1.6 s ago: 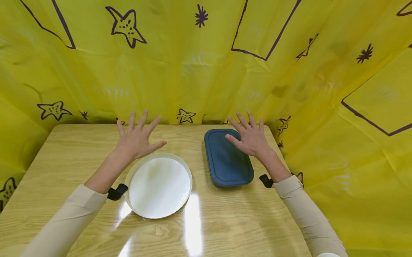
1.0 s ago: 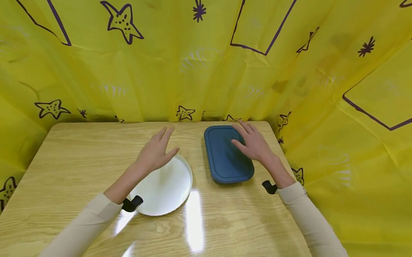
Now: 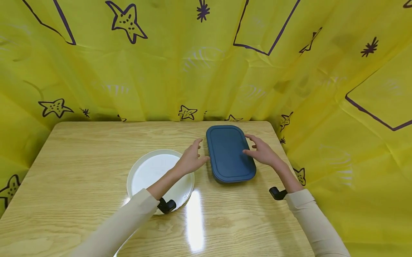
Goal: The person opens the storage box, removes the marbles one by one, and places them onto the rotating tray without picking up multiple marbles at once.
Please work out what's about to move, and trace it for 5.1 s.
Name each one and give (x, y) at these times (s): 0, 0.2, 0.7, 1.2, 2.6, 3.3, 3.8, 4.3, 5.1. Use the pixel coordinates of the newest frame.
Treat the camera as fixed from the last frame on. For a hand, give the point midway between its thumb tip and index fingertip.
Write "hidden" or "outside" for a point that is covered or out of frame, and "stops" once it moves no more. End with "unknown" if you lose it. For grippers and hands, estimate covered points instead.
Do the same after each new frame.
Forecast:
dark blue storage box: (231, 160) (231, 160) (232, 160) (231, 160) (230, 170) (229, 178) stops
dark blue box lid: (230, 153) (230, 153) (231, 152) (231, 153) (230, 163) (229, 173) stops
left hand: (208, 148) (211, 148) (215, 149) (216, 152) (215, 163) (212, 171) (211, 173) (211, 175) (214, 194)
right hand: (248, 143) (248, 145) (249, 148) (249, 150) (251, 160) (249, 169) stops

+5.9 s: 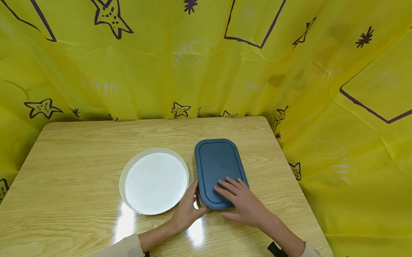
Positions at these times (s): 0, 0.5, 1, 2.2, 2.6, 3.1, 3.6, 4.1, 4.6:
dark blue box lid: (221, 173) (221, 173) (222, 173) (224, 171) (226, 167) (242, 150) (264, 152) (269, 158) (268, 163)
right hand: (221, 202) (221, 203) (221, 203) (227, 198) (234, 189) (263, 173) (287, 168) (296, 173) (295, 178)

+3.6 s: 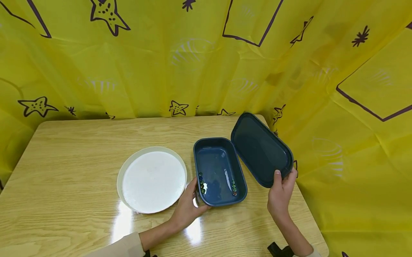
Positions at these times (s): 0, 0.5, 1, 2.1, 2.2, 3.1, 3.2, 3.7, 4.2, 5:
dark blue box lid: (261, 150) (266, 157) (266, 161) (260, 167) (260, 167) stops
left hand: (211, 190) (211, 190) (211, 189) (210, 189) (210, 189) (211, 190) (211, 190) (210, 190) (201, 190) (186, 196)
right hand: (285, 166) (293, 171) (292, 176) (280, 192) (279, 193) (275, 199) (275, 199) (276, 200) (274, 188) (244, 173)

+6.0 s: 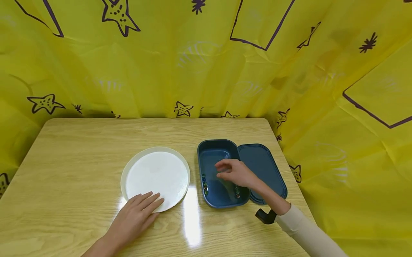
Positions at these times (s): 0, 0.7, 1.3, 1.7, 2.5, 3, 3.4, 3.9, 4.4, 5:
green glass marble: (203, 175) (203, 175) (204, 175) (204, 174) (205, 172) (207, 160) (195, 157) (182, 155) (166, 157) (153, 163)
right hand: (219, 172) (209, 174) (207, 176) (207, 176) (208, 172) (209, 162) (198, 158) (184, 156) (169, 157) (156, 164)

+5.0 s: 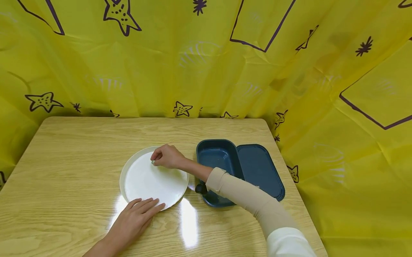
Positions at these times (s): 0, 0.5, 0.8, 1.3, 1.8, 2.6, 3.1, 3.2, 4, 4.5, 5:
right hand: (155, 163) (156, 166) (158, 167) (158, 167) (157, 165) (174, 156) (196, 156) (200, 158) (208, 174) (206, 179) (206, 180)

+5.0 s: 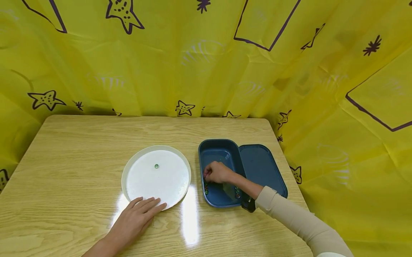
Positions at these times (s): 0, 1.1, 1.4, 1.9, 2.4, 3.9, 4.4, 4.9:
blue-green glass marble: (205, 178) (199, 154) (188, 152) (169, 156) (160, 157) (159, 163) stops
right hand: (208, 180) (201, 155) (190, 152) (172, 157) (163, 158) (162, 163) (162, 164) (162, 160)

